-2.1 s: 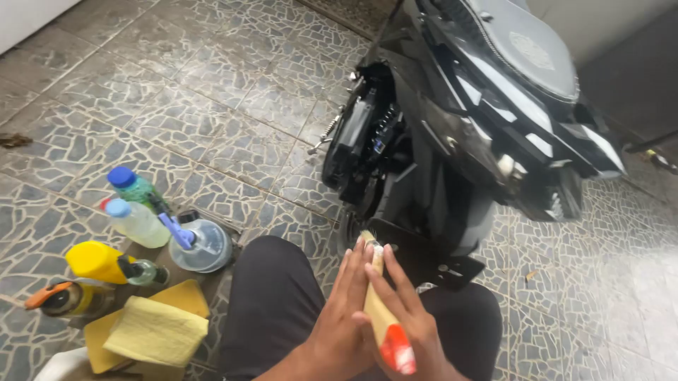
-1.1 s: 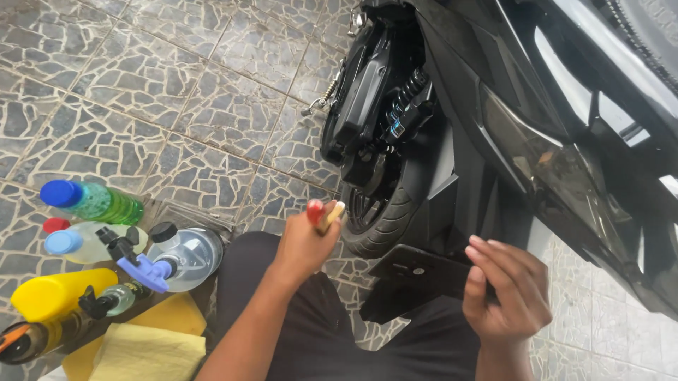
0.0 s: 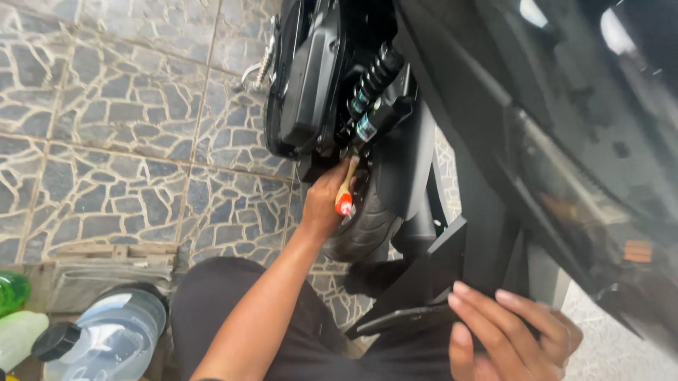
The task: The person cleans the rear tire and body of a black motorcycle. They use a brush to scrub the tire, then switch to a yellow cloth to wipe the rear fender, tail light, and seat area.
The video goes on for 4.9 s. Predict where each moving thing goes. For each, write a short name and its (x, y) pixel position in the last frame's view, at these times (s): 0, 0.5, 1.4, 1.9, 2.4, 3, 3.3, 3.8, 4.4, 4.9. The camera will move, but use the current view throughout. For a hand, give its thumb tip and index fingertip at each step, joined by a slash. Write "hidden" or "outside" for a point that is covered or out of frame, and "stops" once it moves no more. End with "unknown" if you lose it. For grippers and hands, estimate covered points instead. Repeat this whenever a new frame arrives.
wooden paintbrush with red handle tip: (349, 182) (322, 178) (334, 198) (345, 192) (347, 199) hidden hidden hidden outside outside
left hand: (354, 180)/(353, 158) (336, 176)/(329, 156) (350, 180)/(350, 160) (358, 174)/(357, 149) (343, 197)/(339, 196) outside outside outside outside outside
right hand: (460, 319)/(455, 298) (301, 313)/(296, 272) (345, 214)/(358, 184) (345, 204)/(351, 177) (343, 200)/(337, 191) outside outside outside outside outside

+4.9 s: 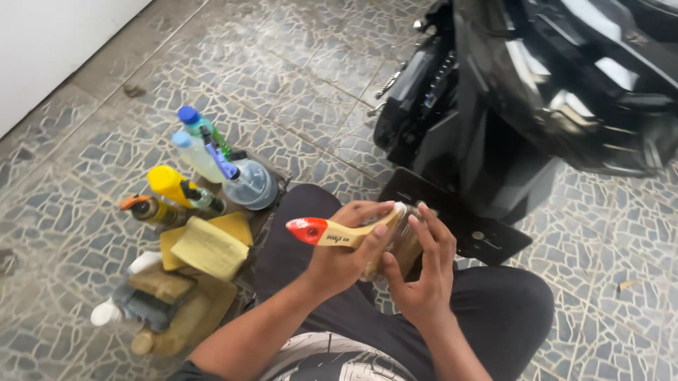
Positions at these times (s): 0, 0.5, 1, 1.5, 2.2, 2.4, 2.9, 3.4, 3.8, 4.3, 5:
wooden paintbrush with red handle tip: (373, 237) (244, 249) (192, 241) (202, 244) (210, 242) (208, 233) (193, 235) stops
folded yellow cloth: (211, 249) (211, 249) (211, 249) (224, 231) (271, 233) (269, 233) (266, 230) (268, 226) (285, 207) (310, 192) (300, 177)
left hand: (383, 231)/(390, 207) (273, 245)/(258, 235) (219, 248)/(195, 249) (211, 253)/(197, 255) (209, 255)/(199, 252) (224, 255)/(197, 248) (250, 220)/(251, 225) (235, 214)/(253, 221) (268, 206)/(279, 214) (303, 192)/(314, 193) (286, 195)/(298, 191)
right hand: (385, 254)/(411, 219) (288, 248)/(285, 230) (220, 233)/(231, 227) (227, 243)/(233, 233) (276, 217)/(267, 205) (274, 214)/(261, 207) (268, 216)/(264, 186) (280, 208)/(271, 192) (288, 210)/(299, 174) (306, 192)/(306, 159) (274, 212)/(279, 172)

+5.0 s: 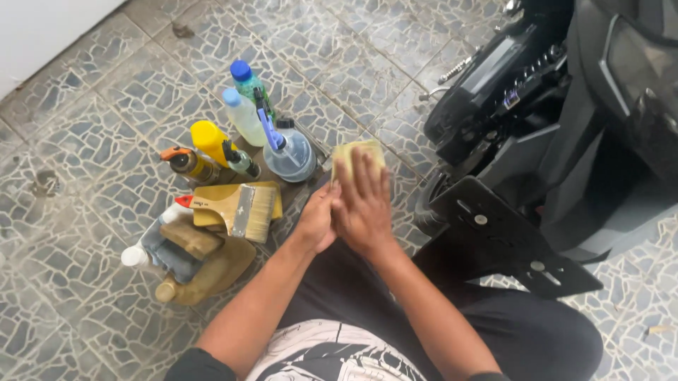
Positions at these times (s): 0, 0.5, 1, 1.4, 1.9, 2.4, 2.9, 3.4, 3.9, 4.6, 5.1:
folded yellow cloth: (355, 166) (359, 172) (347, 178) (343, 166) (339, 166) (347, 191) (369, 173) (362, 187) (360, 198) (349, 189) (342, 196)
left hand: (337, 183)/(350, 180) (341, 188)/(349, 185) (334, 181)/(346, 184) (327, 178)/(337, 176) (322, 171)/(328, 162) (325, 178)/(334, 176) (351, 179)/(352, 166) (336, 182)/(357, 177) (348, 194)/(358, 185) (328, 192)/(340, 190) (329, 192)/(343, 188)
right hand: (328, 203)/(338, 160) (323, 220)/(321, 169) (327, 221)/(333, 174) (336, 189)/(340, 159) (333, 203)/(343, 168) (370, 181)/(356, 177) (396, 215)/(364, 176) (363, 200)/(392, 170) (361, 200)/(378, 180) (344, 229)/(347, 181) (368, 203)/(386, 168)

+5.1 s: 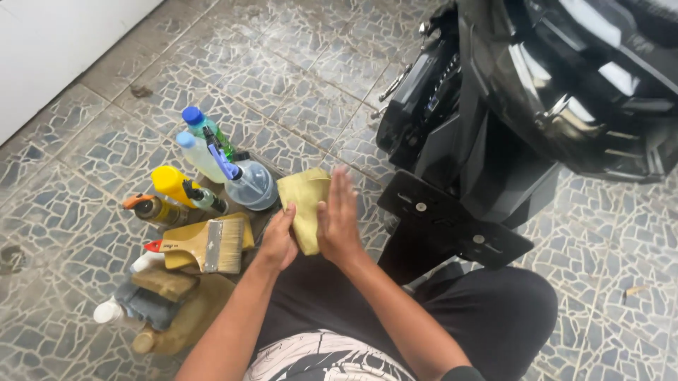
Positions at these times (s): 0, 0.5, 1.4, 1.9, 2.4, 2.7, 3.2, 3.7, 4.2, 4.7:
folded yellow cloth: (305, 205) (302, 185) (316, 200) (306, 196) (305, 187) (307, 201) (299, 213) (302, 211) (314, 172) (303, 194)
left hand: (292, 203)/(306, 199) (288, 201)/(305, 193) (296, 199)/(312, 195) (291, 200)/(308, 194) (291, 196)/(305, 199) (290, 196)/(304, 199) (296, 201)/(308, 204) (294, 201)/(307, 199) (287, 186)/(279, 167) (283, 197)/(308, 189)
right hand: (321, 203)/(334, 170) (292, 251)/(306, 196) (344, 188)/(360, 148) (322, 226)/(323, 164) (301, 248)/(297, 189) (321, 225)/(325, 162) (305, 214)/(294, 178) (315, 201)/(305, 171) (309, 211)/(310, 185) (313, 225)/(314, 178)

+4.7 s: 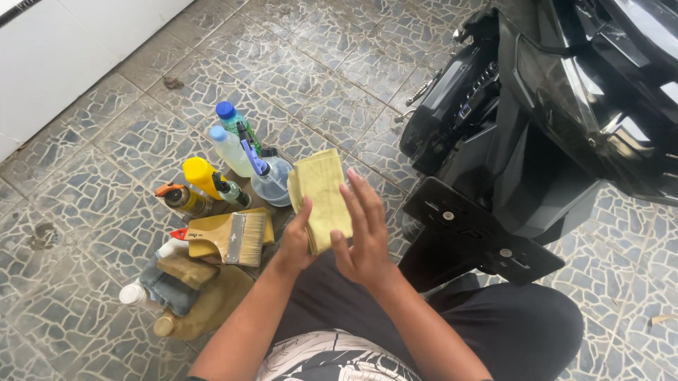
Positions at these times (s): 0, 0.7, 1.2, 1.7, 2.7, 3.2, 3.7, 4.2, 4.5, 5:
folded yellow cloth: (322, 198) (317, 203) (339, 200) (454, 252) (507, 222) (523, 228) (530, 319) (529, 337) (534, 337) (525, 335)
left hand: (303, 199)/(328, 193) (300, 204)/(322, 195) (316, 207)/(358, 189) (436, 278)/(454, 238) (520, 179)/(505, 171) (531, 184)/(509, 192) (513, 287)/(515, 293) (508, 307)/(522, 310) (515, 316)/(523, 327) (507, 322)/(522, 323)
right hand: (336, 230)/(339, 183) (333, 227)/(338, 175) (328, 278)/(336, 223) (461, 279)/(511, 253) (535, 210)/(561, 193) (553, 218)/(575, 198) (538, 341)/(578, 312) (532, 353)/(580, 337) (493, 355)/(573, 335) (492, 349)/(570, 323)

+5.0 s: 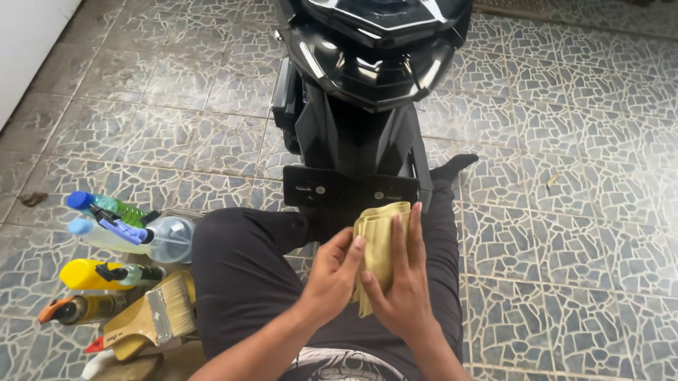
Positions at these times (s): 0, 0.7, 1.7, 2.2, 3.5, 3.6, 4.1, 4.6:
folded yellow cloth: (378, 246) (358, 207) (375, 233) (380, 232) (357, 214) (359, 210) (347, 184) (377, 199)
left hand: (362, 243)/(378, 237) (323, 220)/(354, 225) (352, 247)/(379, 249) (362, 248)/(385, 256) (355, 233)/(372, 196) (359, 229)/(376, 202) (296, 167)/(319, 134) (329, 195)/(348, 135)
right hand: (362, 270)/(396, 218) (337, 283)/(326, 249) (366, 255)/(373, 249) (370, 257)/(380, 252) (344, 240)/(376, 194) (349, 230)/(378, 190) (348, 206)/(346, 170) (375, 204)/(382, 180)

